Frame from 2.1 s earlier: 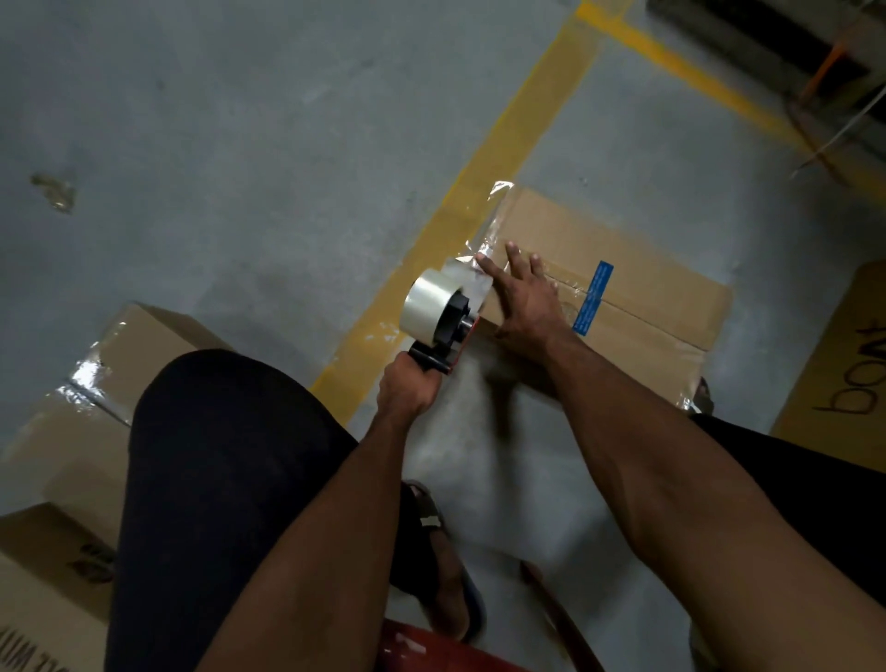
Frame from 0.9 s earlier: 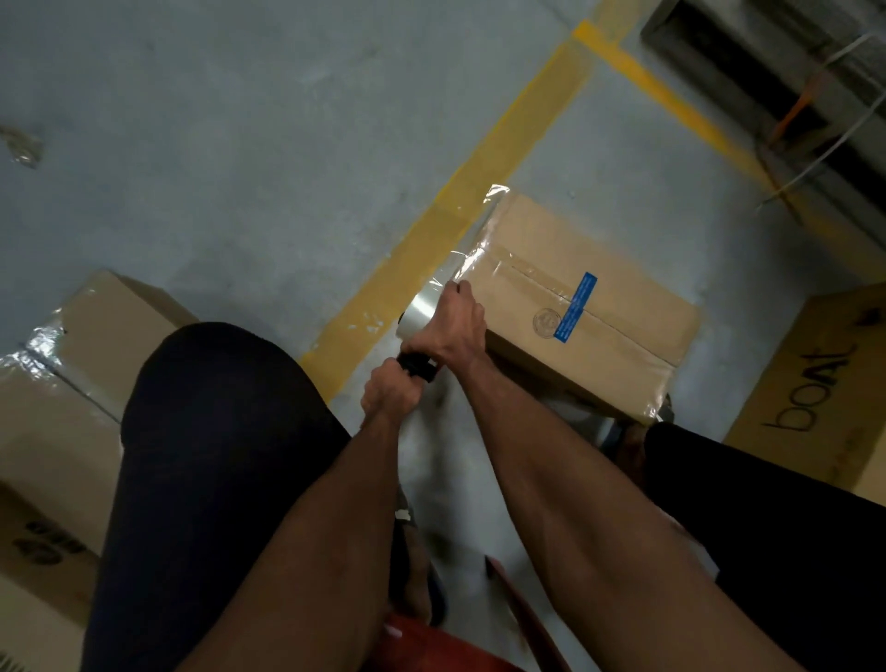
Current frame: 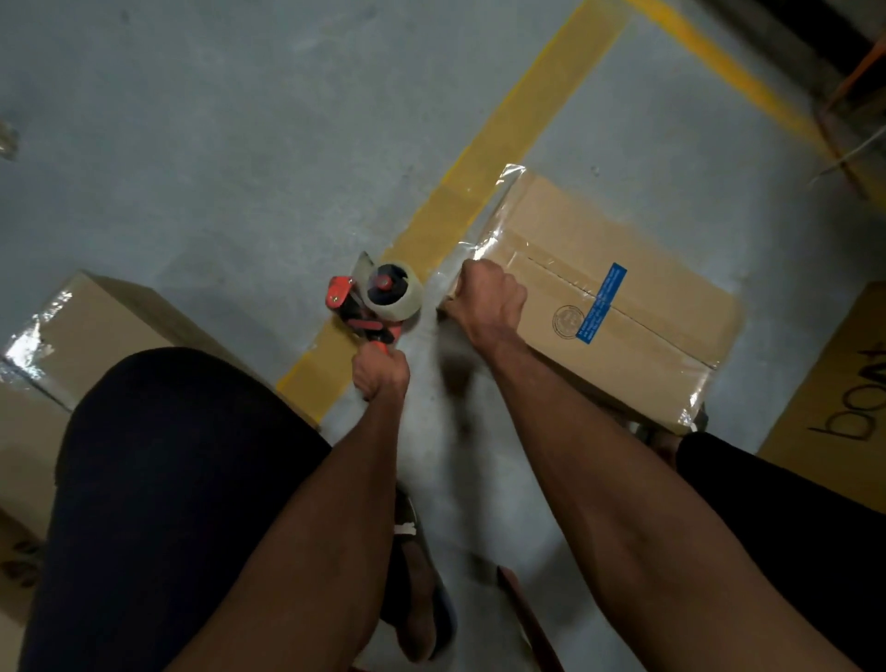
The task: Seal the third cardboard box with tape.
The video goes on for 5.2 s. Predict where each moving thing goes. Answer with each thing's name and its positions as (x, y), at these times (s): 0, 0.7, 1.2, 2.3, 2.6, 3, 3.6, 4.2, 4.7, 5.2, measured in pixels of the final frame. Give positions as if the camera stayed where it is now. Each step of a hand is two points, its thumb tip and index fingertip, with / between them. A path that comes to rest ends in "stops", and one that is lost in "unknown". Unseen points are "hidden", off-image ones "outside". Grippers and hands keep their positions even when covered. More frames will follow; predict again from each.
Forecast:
cardboard box with blue label: (595, 302) (600, 288) (564, 338) (536, 457) (538, 455) (537, 455) (533, 456) (541, 458) (532, 457) (542, 458)
left hand: (395, 352)/(384, 356) (461, 304)/(459, 301) (467, 293)/(428, 276) (519, 333)/(513, 313) (515, 297)/(495, 316) (508, 293)/(495, 318) (508, 288)/(473, 300) (547, 313)/(522, 316) (503, 307)/(505, 305) (553, 311)/(536, 312)
right hand: (454, 301)/(467, 282) (535, 253)/(541, 234) (545, 279)/(574, 222) (533, 332)/(538, 308) (545, 305)/(541, 319) (597, 311)/(584, 321) (600, 306)/(580, 319) (574, 309)/(574, 325) (586, 315)/(578, 318) (568, 303)/(566, 307)

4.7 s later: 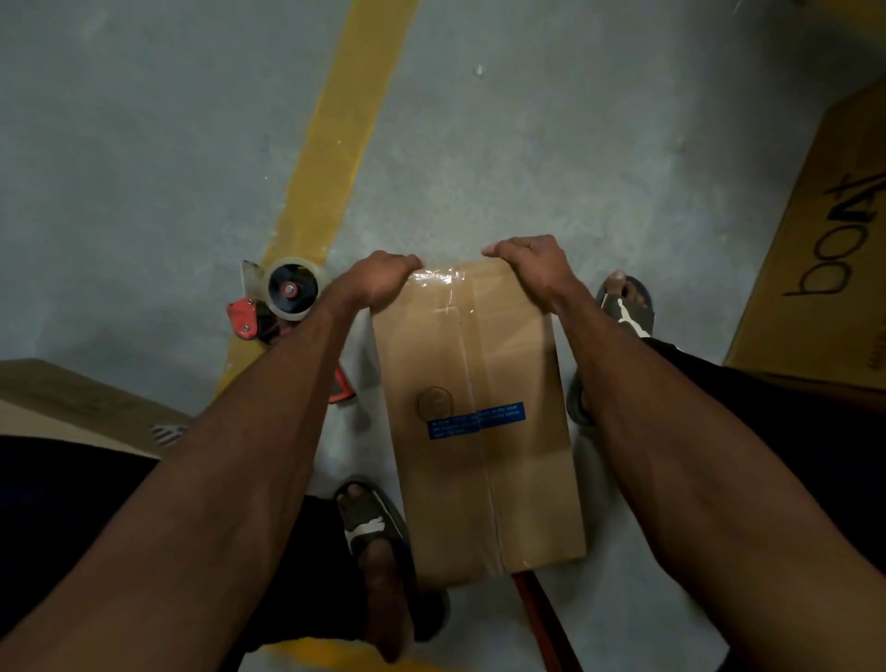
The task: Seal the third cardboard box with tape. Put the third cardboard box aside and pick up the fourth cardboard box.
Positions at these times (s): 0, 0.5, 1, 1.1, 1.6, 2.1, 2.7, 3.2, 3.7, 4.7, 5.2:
cardboard box with blue label: (476, 420) (477, 423) (479, 424) (479, 424) (470, 446) (409, 336) hidden hidden outside outside hidden
left hand: (400, 268)/(409, 264) (441, 259)/(429, 264) (435, 264)/(413, 279) (437, 259)/(416, 276) (443, 440)/(396, 366) (368, 344)/(213, 99) unknown
right hand: (489, 250)/(487, 254) (460, 244)/(464, 247) (471, 245)/(489, 262) (473, 245)/(488, 259) (488, 406)/(528, 352) (463, 349)/(573, 148) unknown

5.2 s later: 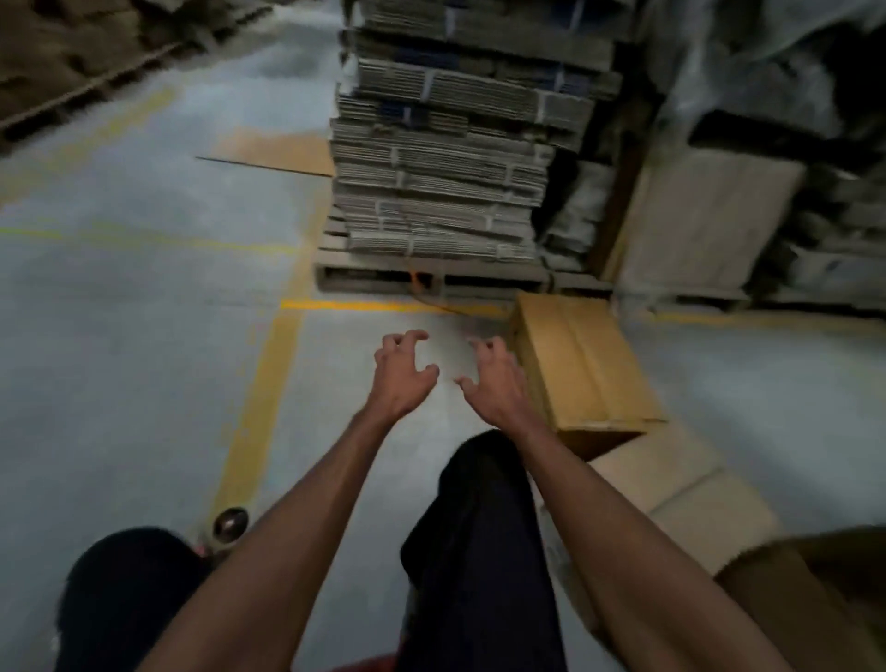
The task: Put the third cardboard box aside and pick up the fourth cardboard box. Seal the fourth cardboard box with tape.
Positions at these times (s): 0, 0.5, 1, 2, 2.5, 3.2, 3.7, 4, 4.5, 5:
plain light brown cardboard box: (678, 496) (678, 496) (671, 500) (632, 543) (642, 539) (620, 359) (385, 335) (359, 434) (353, 474) (350, 476)
left hand: (432, 371)/(424, 341) (605, 470)/(597, 444) (612, 508)/(599, 471) (610, 534)/(604, 485) (626, 525)/(623, 460) (602, 353)/(585, 272) (349, 350)/(314, 289) (349, 442)/(309, 391) (350, 498)/(312, 431) (343, 494)/(308, 436)
right hand: (457, 376)/(473, 341) (614, 480)/(635, 457) (632, 544)/(650, 518) (628, 578)/(663, 550) (649, 571)/(701, 535) (632, 401)/(701, 344) (394, 374)/(427, 301) (371, 459)/(396, 402) (362, 497)/(386, 442) (341, 498)/(346, 477)

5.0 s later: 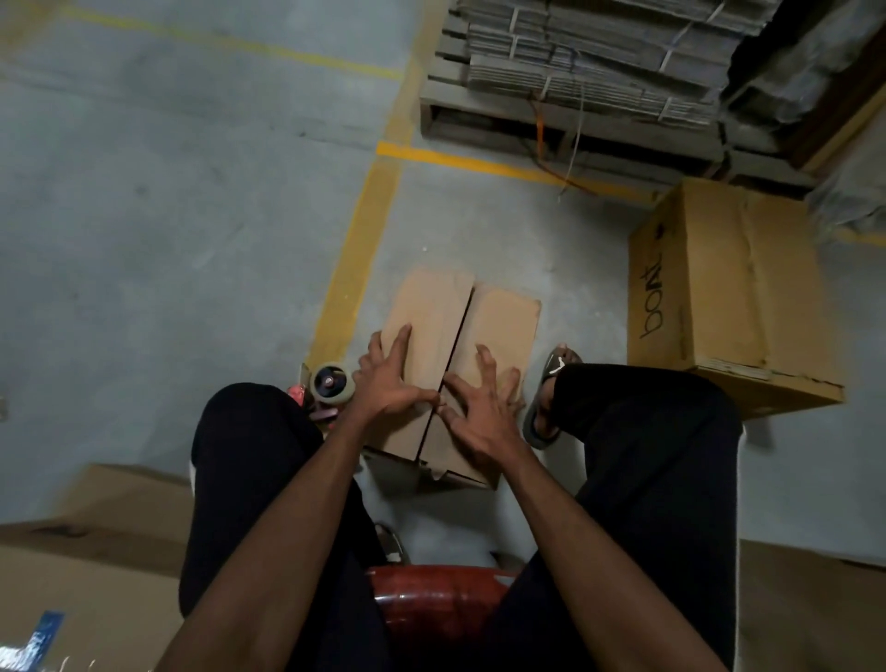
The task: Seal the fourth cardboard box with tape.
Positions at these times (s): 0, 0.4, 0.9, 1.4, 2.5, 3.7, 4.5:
plain light brown cardboard box: (447, 377) (446, 373) (448, 375) (446, 374) (446, 377) (466, 358) (434, 350)
left hand: (440, 397)/(407, 324) (439, 396)/(404, 321) (440, 400)/(405, 327) (439, 397)/(405, 326) (435, 397)/(404, 326) (436, 388)/(435, 310) (400, 368)/(404, 319)
right hand: (438, 402)/(443, 378) (443, 401)/(443, 378) (450, 413)/(451, 386) (449, 421)/(451, 385) (443, 420)/(443, 389) (448, 407)/(461, 365) (398, 400)/(408, 354)

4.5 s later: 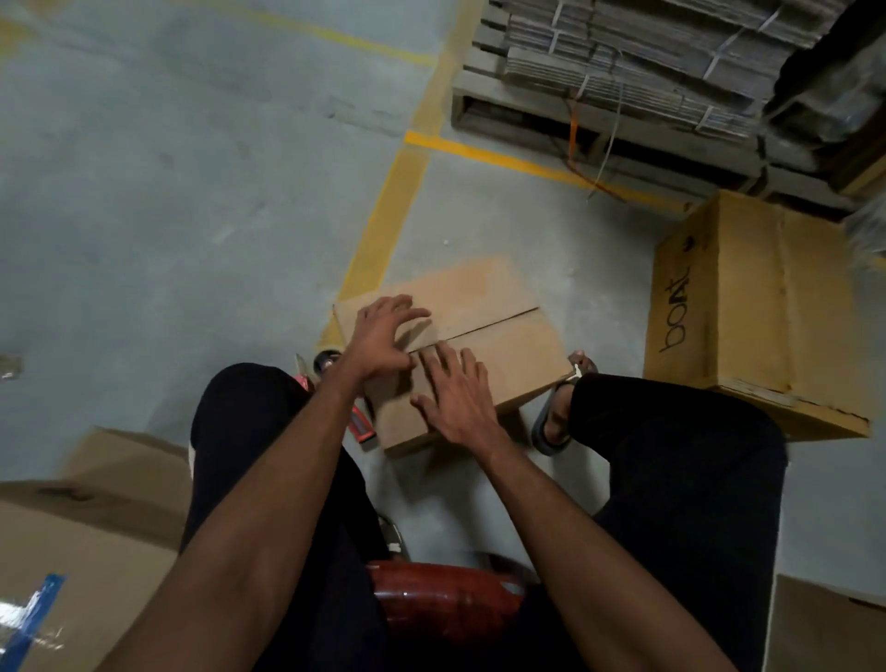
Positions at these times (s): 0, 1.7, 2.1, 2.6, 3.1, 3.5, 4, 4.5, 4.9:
red tape dispenser with clear tape roll: (330, 377) (283, 333) (338, 269) (452, 267) (454, 278) (444, 276) (477, 292) (440, 267) (444, 264)
plain light brown cardboard box: (454, 346) (453, 344) (460, 354) (450, 352) (424, 355) stops
left hand: (418, 361)/(425, 312) (301, 358)/(298, 371) (366, 323)/(352, 333) (462, 325)/(452, 329) (443, 330)/(431, 337) (435, 327)/(425, 337) (479, 354)/(468, 353) (466, 321)/(443, 324) (470, 322)/(442, 323)
right hand: (413, 394)/(427, 347) (345, 405)/(367, 345) (408, 398)/(427, 335) (494, 409)/(517, 325) (455, 418)/(490, 343) (496, 351)/(518, 318) (533, 302)/(500, 304) (532, 306)/(494, 312) (538, 311)/(511, 324)

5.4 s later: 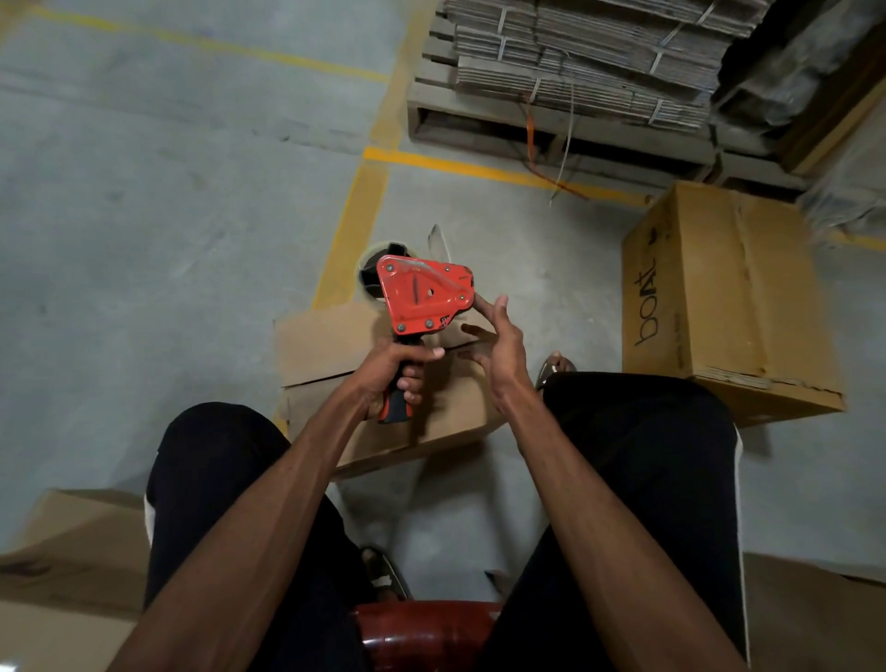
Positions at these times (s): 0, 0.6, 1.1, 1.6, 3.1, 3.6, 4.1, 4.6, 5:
red tape dispenser with clear tape roll: (418, 294) (427, 299) (444, 316) (449, 325) (422, 348) (423, 352) (431, 349) (364, 360) (351, 369)
left hand: (440, 358)/(410, 357) (443, 369)/(431, 369) (450, 388)/(434, 380) (428, 376)/(419, 369) (382, 380)/(371, 379) (386, 382)/(372, 376) (388, 377)/(370, 371) (311, 382)/(298, 374) (302, 402)/(289, 393)
right hand: (503, 295)/(466, 298) (491, 315)/(477, 331) (490, 356)/(491, 338) (486, 349)/(485, 344) (502, 339)/(504, 341) (491, 351)/(505, 350) (487, 342)/(488, 332) (472, 342)/(485, 330) (432, 381)/(419, 375)

